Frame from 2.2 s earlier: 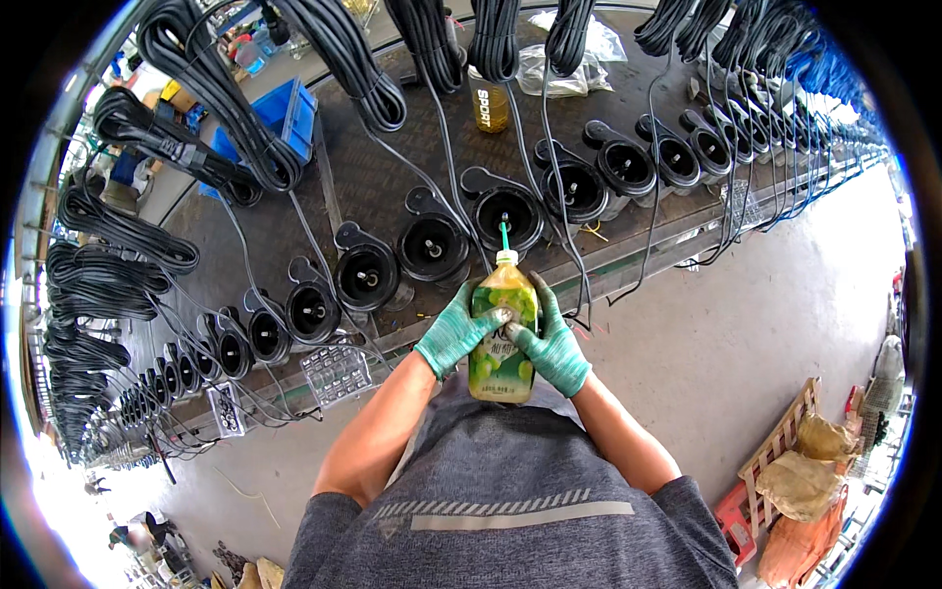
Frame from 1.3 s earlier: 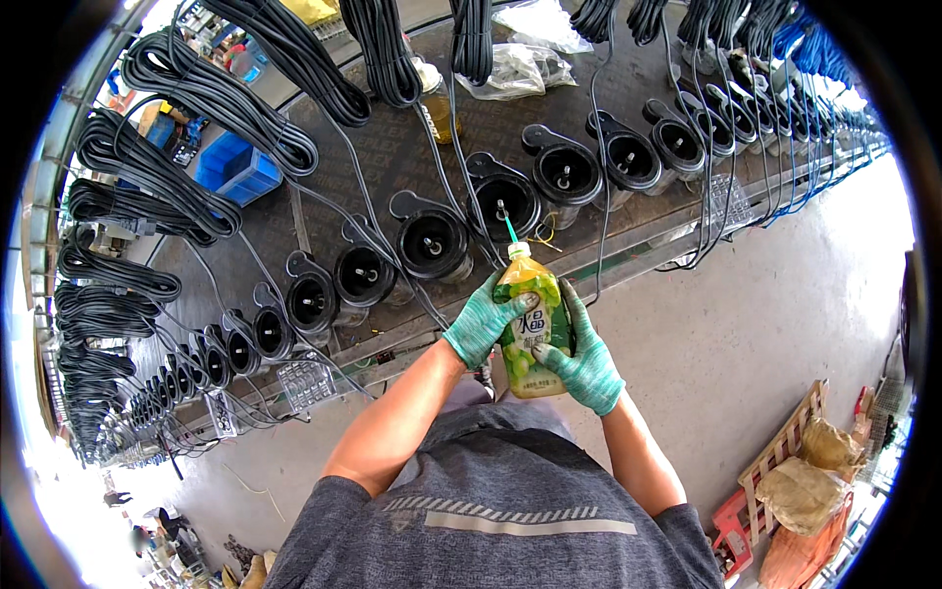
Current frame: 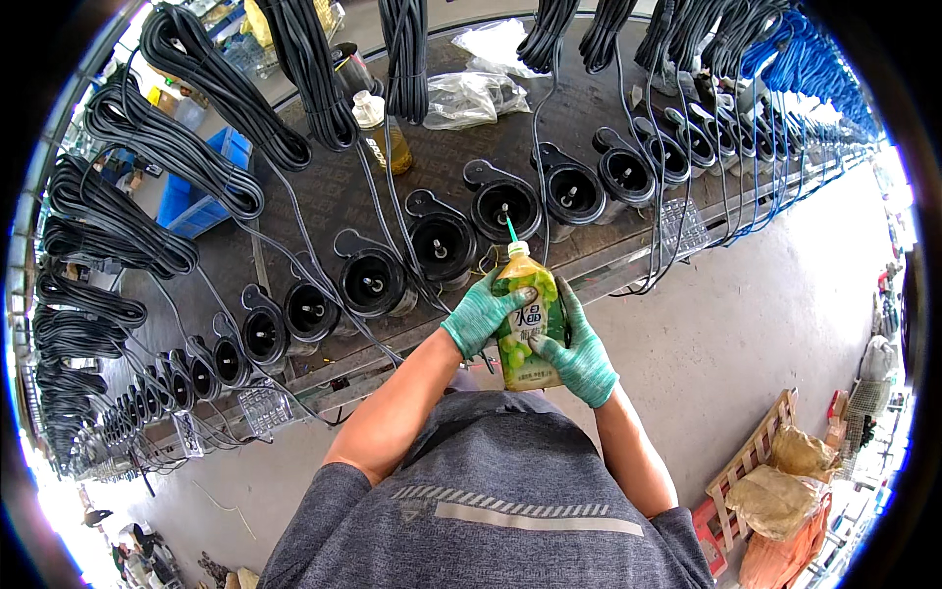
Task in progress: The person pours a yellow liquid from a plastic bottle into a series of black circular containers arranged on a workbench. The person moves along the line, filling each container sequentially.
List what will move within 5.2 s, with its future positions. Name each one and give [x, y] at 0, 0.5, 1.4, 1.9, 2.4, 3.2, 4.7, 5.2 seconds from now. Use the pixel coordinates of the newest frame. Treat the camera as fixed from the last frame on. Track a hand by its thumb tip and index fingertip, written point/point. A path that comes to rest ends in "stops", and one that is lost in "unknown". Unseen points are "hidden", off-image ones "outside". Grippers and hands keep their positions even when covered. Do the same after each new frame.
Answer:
green-labeled plastic bottle with nozzle: [527, 321] [583, 310] [615, 294] [646, 275] [653, 274] [688, 247] [733, 218] [736, 206]
left hand: [532, 292]/[532, 267] [592, 285]/[586, 260] [622, 269]/[609, 243] [652, 250]/[642, 236] [660, 254]/[646, 233] [691, 225]/[680, 211] [736, 204]/[723, 189] [736, 185]/[726, 181]
right hand: [537, 343]/[559, 279] [594, 332]/[614, 273] [631, 315]/[639, 255] [662, 293]/[669, 243] [668, 292]/[678, 244] [703, 260]/[702, 218] [747, 231]/[746, 198] [748, 214]/[742, 184]

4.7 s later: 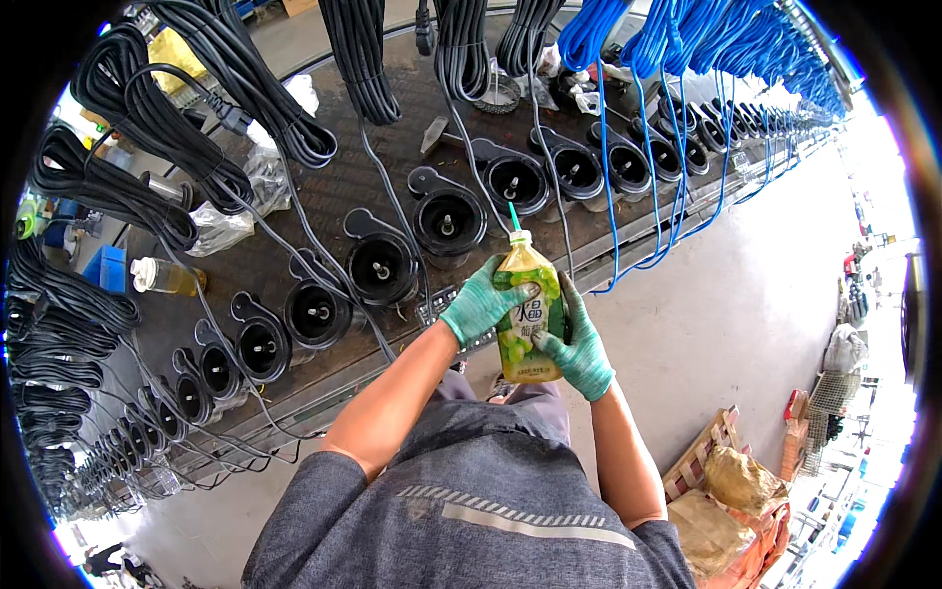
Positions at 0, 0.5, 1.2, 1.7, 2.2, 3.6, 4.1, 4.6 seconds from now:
green-labeled plastic bottle with nozzle: [527, 312] [539, 290] [593, 275] [598, 270] [637, 261] [676, 240] [689, 235] [706, 226]
left hand: [534, 290]/[528, 260] [540, 259]/[537, 246] [602, 249]/[593, 233] [600, 240]/[592, 228] [643, 235]/[633, 222] [679, 217]/[671, 207] [694, 219]/[675, 198] [706, 203]/[695, 197]
right hand: [537, 338]/[561, 274] [553, 306]/[563, 248] [606, 292]/[617, 241] [614, 283]/[618, 231] [651, 275]/[658, 228] [691, 252]/[690, 213] [703, 252]/[699, 212] [720, 235]/[712, 198]

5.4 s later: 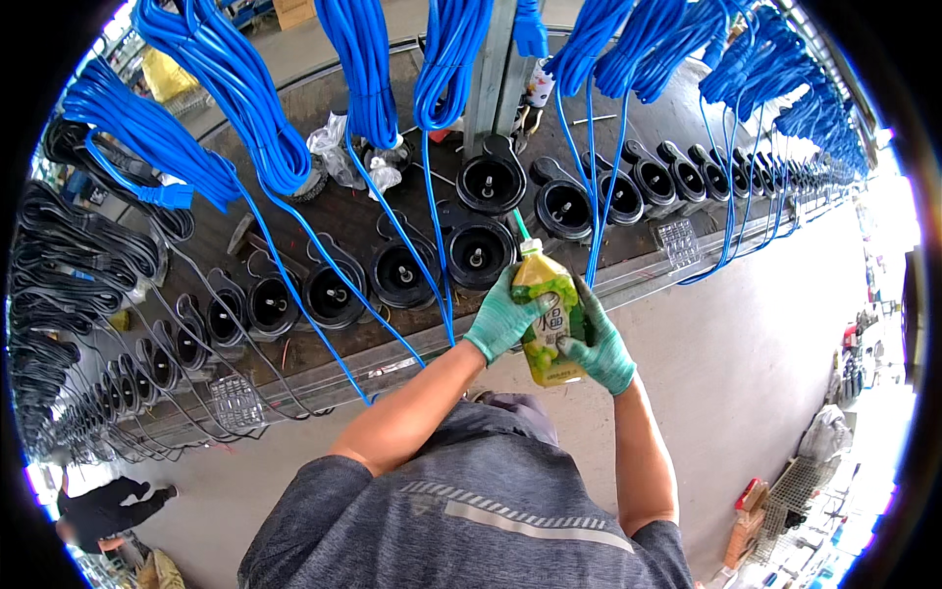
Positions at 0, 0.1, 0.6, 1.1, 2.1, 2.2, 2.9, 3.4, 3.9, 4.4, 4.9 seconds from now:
green-labeled plastic bottle with nozzle: [548, 317] [555, 305] [555, 281] [554, 275] [589, 313] [589, 311] [629, 294] [629, 287] [660, 274] [668, 267] [695, 261]
left hand: [552, 299]/[537, 267] [559, 286]/[543, 259] [553, 247]/[542, 239] [550, 244]/[536, 234] [592, 288]/[582, 272] [592, 287]/[582, 271] [637, 269]/[627, 253] [634, 261]/[623, 246] [664, 254]/[655, 239] [672, 246]/[663, 234] [699, 242]/[686, 227]
right hand: [560, 346]/[576, 279] [569, 332]/[582, 265] [574, 289]/[569, 232] [575, 285]/[565, 227] [607, 329]/[614, 272] [606, 326]/[613, 271] [642, 309]/[652, 260] [642, 299]/[648, 250] [672, 290]/[682, 248] [682, 280]/[686, 238] [708, 273]/[709, 235]

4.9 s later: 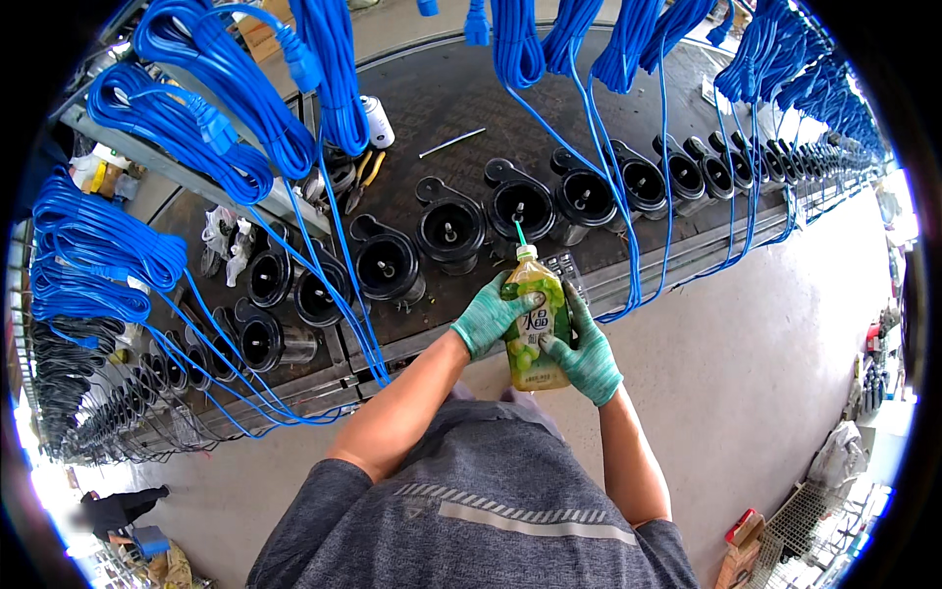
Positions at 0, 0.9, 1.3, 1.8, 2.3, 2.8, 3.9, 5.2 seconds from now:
green-labeled plastic bottle with nozzle: [534, 324] [582, 308] [596, 298] [605, 297] [644, 278] [650, 273] [699, 262] [742, 250]
left hand: [539, 298]/[537, 272] [588, 285]/[582, 262] [601, 269]/[598, 254] [613, 275]/[606, 252] [653, 253]/[649, 242] [659, 250]/[647, 235] [704, 243]/[685, 226] [745, 234]/[732, 219]
right hand: [548, 343]/[567, 283] [598, 329]/[612, 272] [610, 311]/[623, 259] [616, 320]/[639, 268] [656, 292]/[671, 248] [662, 289]/[674, 243] [713, 275]/[714, 234] [754, 261]/[757, 229]

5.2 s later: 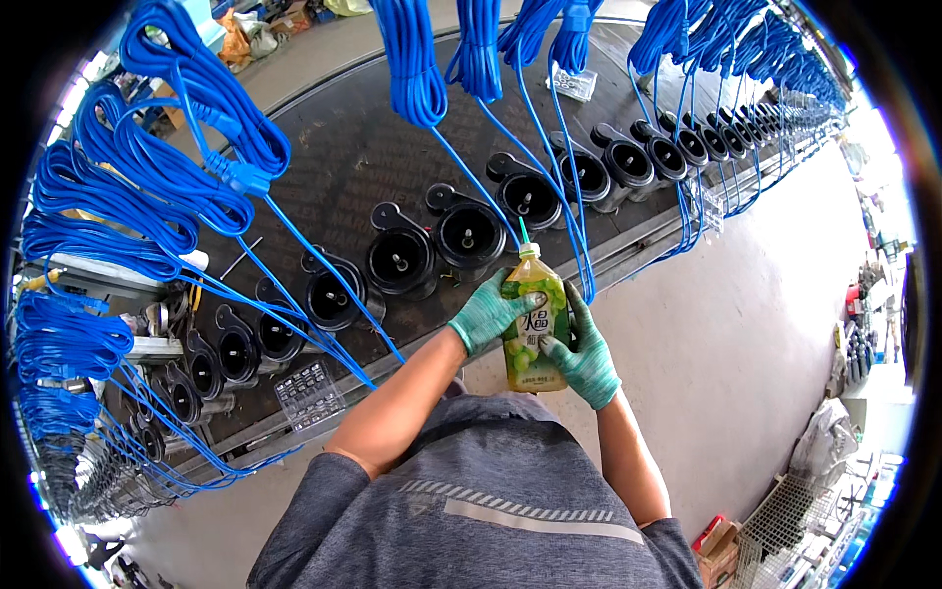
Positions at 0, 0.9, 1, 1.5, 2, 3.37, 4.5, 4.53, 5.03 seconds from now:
green-labeled plastic bottle with nozzle: [534, 324] [574, 290] [588, 284] [605, 266] [620, 263] [678, 238] [705, 217] stops
left hand: [540, 299]/[534, 272] [577, 266]/[566, 239] [591, 260]/[580, 234] [606, 238]/[601, 229] [629, 238]/[616, 221] [682, 216]/[671, 206] [709, 197]/[699, 191] stops
right hand: [545, 343]/[567, 284] [591, 309]/[599, 250] [603, 303]/[611, 246] [619, 276]/[620, 229] [632, 280]/[643, 232] [690, 245]/[692, 212] [716, 226]/[713, 198] stops

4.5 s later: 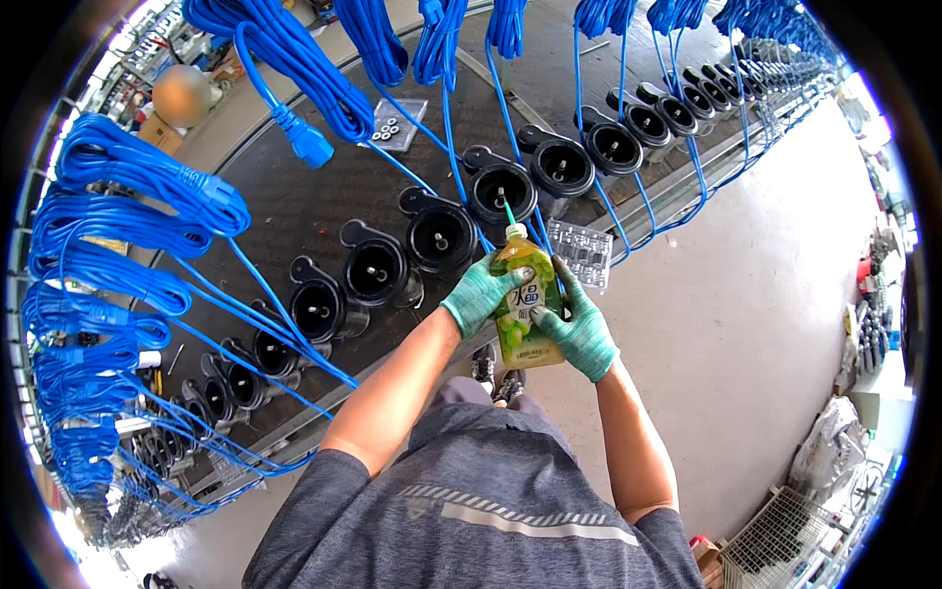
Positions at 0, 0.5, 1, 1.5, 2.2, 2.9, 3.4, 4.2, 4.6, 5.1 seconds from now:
green-labeled plastic bottle with nozzle: [525, 302] [530, 301] [588, 268] [597, 259] [642, 233] [671, 218] [680, 202] [709, 185] [710, 183] [722, 166]
left hand: [530, 271]/[531, 255] [535, 271]/[534, 250] [593, 238]/[587, 223] [600, 230]/[591, 216] [640, 206]/[632, 198] [671, 199]/[654, 179] [675, 178]/[664, 171] [709, 162]/[697, 157] [708, 162]/[690, 153] [721, 147]/[709, 141]
right hand: [538, 317]/[556, 260] [544, 315]/[563, 259] [600, 281]/[611, 230] [613, 270]/[612, 217] [661, 240]/[655, 193] [686, 228]/[686, 187] [697, 205]/[685, 168] [722, 190]/[709, 158] [723, 188]/[710, 154] [735, 171]/[728, 144]

